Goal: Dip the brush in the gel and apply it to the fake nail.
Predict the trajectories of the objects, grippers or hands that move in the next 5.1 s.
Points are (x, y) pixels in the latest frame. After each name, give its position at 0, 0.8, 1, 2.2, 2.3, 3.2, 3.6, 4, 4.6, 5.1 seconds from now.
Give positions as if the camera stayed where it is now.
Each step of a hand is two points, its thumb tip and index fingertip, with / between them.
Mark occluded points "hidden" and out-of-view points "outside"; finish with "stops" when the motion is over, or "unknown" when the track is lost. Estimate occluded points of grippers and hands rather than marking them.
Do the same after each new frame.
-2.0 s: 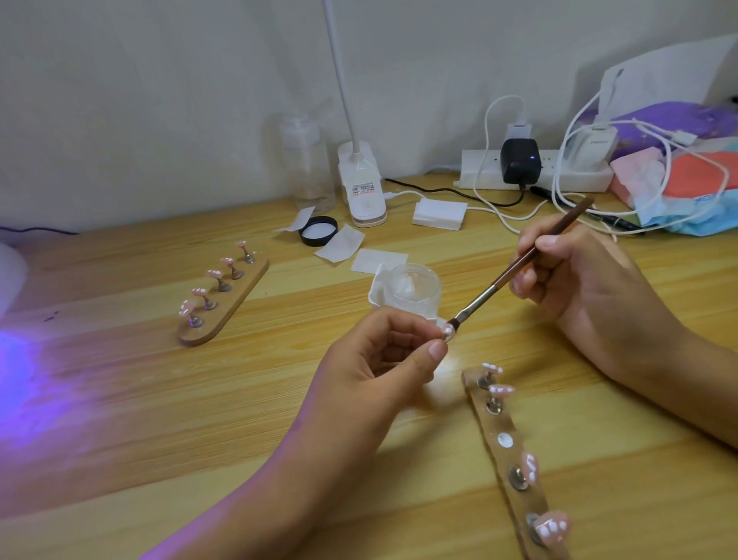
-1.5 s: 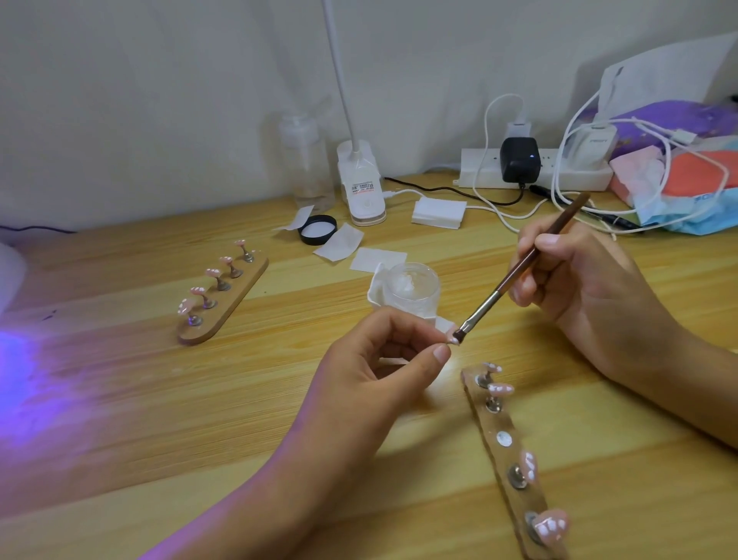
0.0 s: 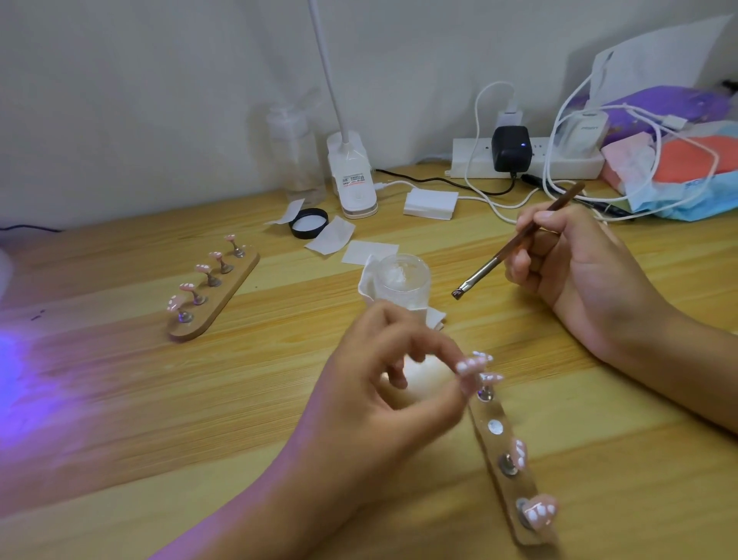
brown-handled nail brush: (518, 240) (520, 233) (518, 231) (501, 244) (498, 248) (511, 255) (512, 256) (541, 222) (530, 241) (518, 258)
clear gel jar wrapped in tissue: (399, 284) (399, 284) (399, 284) (401, 283) (407, 285) (422, 292) (422, 293) (407, 288) (398, 285) (398, 285)
pink spotted fake nail on metal peg: (470, 367) (507, 411) stops
pink spotted fake nail on metal peg: (518, 456) (518, 456) (529, 451) (349, 274) (358, 273) (379, 277) (376, 279) (357, 272) (427, 313) (443, 329)
left hand: (487, 388)/(473, 375) (515, 462)/(522, 442) (528, 466)/(533, 446) (359, 278)/(380, 285) (365, 286)/(387, 293) (383, 294)/(410, 291) (391, 287)/(407, 295) (366, 284)/(380, 292) (427, 332)/(435, 336) (442, 345)/(445, 341)
right hand: (529, 215)/(523, 224) (530, 213)/(509, 210) (530, 215)/(515, 215) (511, 249)/(476, 241) (504, 254)/(468, 250) (501, 262)/(484, 254) (507, 250)/(488, 254) (554, 208)/(542, 213) (552, 213)/(529, 214) (535, 232)/(521, 236)

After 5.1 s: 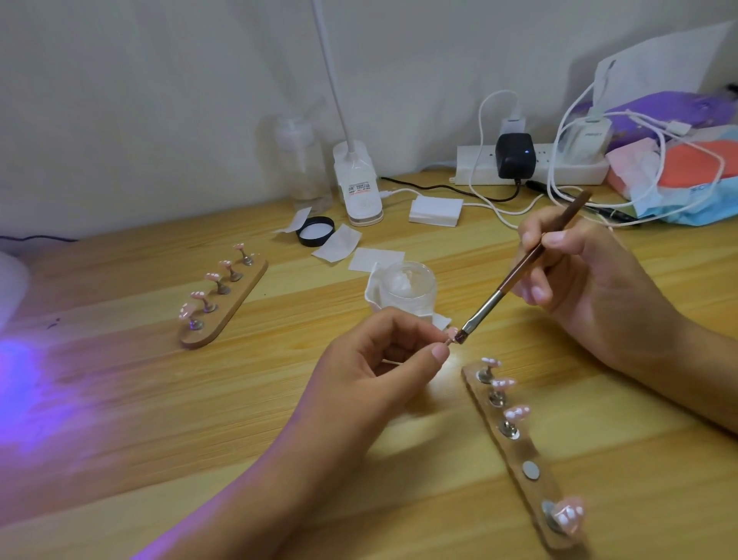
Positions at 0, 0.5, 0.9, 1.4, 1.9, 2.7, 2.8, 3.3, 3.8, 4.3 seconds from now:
brown-handled nail brush: (524, 266) (526, 255) (521, 263) (515, 260) (524, 272) (524, 267) (526, 264) (521, 259) (526, 254) (526, 250)
pink spotted fake nail on metal peg: (450, 337) (450, 340) (456, 345) (455, 348) (455, 349) (458, 354) (458, 352) (442, 332) (442, 332) (435, 329)
left hand: (448, 352)/(452, 348) (448, 352)/(449, 353) (451, 360)/(453, 356) (450, 364)/(454, 363) (450, 360)/(454, 362) (451, 363)/(458, 366) (451, 362)/(458, 363) (455, 354)/(447, 350) (440, 352)/(441, 353) (440, 351)/(434, 357)
right hand: (540, 239)/(526, 244) (536, 232)/(526, 238) (529, 220)/(526, 229) (522, 220)/(522, 225) (535, 238)/(530, 243) (534, 238)/(534, 240) (538, 235)/(535, 236) (538, 231)/(533, 230) (541, 229)/(536, 230) (541, 225)/(540, 226)

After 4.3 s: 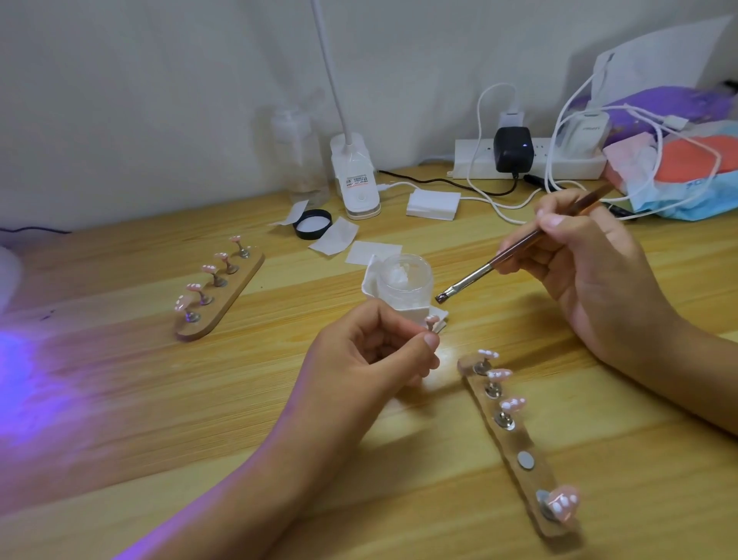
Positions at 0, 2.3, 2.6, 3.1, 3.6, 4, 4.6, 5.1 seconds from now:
brown-handled nail brush: (524, 242) hidden (532, 224) (510, 250) (516, 266) (512, 275) (547, 231) (551, 216)
clear gel jar wrapped in tissue: (401, 285) (401, 285) (401, 285) (415, 287) (420, 293) (425, 297) (408, 287) (399, 286)
pink spotted fake nail on metal peg: (432, 321) (554, 465) stops
large pink spotted fake nail on peg: (563, 502) hidden (307, 280) (347, 277) (357, 274) (364, 275) (338, 270) (364, 280)

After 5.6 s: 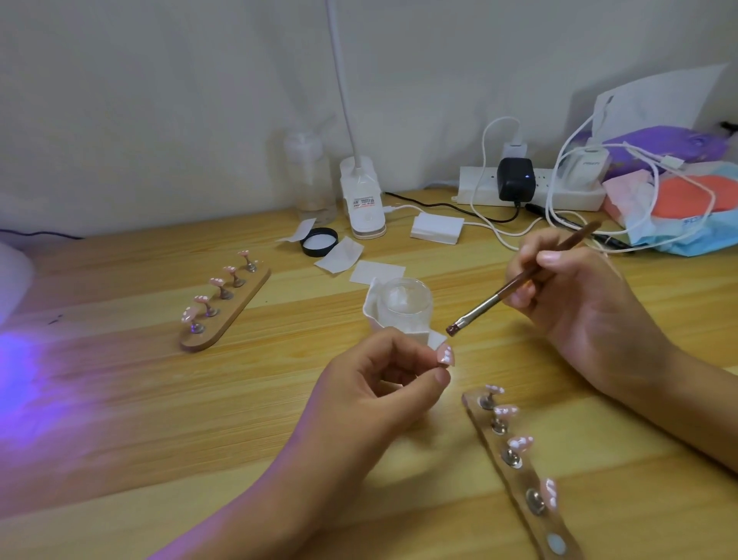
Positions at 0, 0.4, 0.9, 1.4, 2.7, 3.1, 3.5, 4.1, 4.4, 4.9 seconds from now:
brown-handled nail brush: (524, 277) (519, 295) (532, 288) (520, 287) (511, 290) (517, 273) (517, 283) (529, 290) (527, 279) (514, 289)
large pink spotted fake nail on peg: (444, 356) (445, 361) (442, 354) (432, 349) (452, 369) (452, 368) (443, 358) (433, 343) (440, 348) (443, 356)
left hand: (454, 381)/(448, 371) (451, 381)/(450, 377) (442, 373)/(443, 379) (440, 369)/(441, 370) (448, 383)/(446, 381) (448, 382)/(443, 382) (449, 370)/(453, 371) (433, 362)/(446, 353) (442, 366)/(445, 360) (444, 373)/(441, 372)
right hand: (532, 258)/(527, 261) (525, 275)/(525, 279) (534, 277)/(529, 277) (531, 269)/(522, 273) (524, 254)/(508, 274) (520, 237)/(510, 262) (525, 259)/(521, 267) (530, 258)/(526, 275) (533, 254)/(530, 264) (519, 269)/(514, 278)

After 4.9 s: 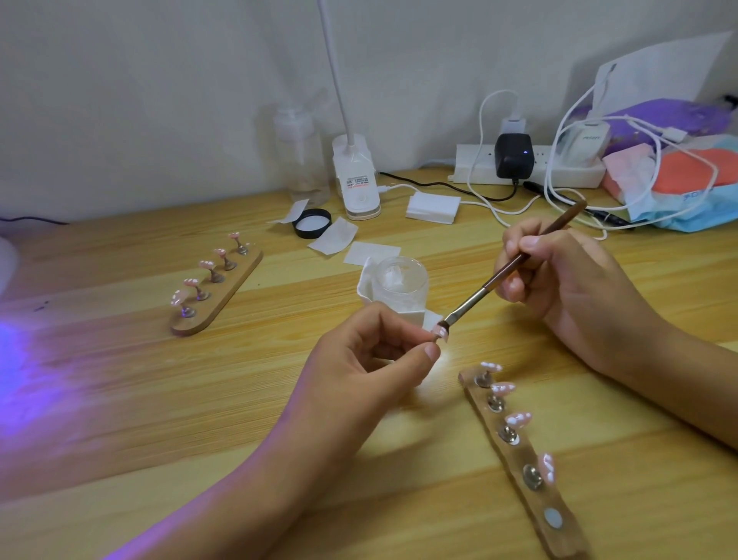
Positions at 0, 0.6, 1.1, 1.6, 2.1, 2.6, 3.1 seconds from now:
brown-handled nail brush: (512, 266) (514, 276) (521, 265) (521, 260) (520, 266) (531, 225) (516, 255)
large pink spotted fake nail on peg: (439, 334) (449, 353) (442, 337) (438, 335) (432, 327) (438, 327) (443, 335)
left hand: (440, 350)/(438, 349) (446, 367)/(442, 365) (441, 356)/(436, 359) (439, 356)/(436, 358) (440, 350)/(430, 353) (446, 345)/(439, 339) (448, 352)/(443, 346)
right hand: (517, 245)/(512, 253) (514, 248)/(513, 263) (524, 244)/(519, 254) (526, 236)/(522, 246) (529, 243)/(526, 252) (543, 212)/(518, 215) (518, 240)/(517, 249)

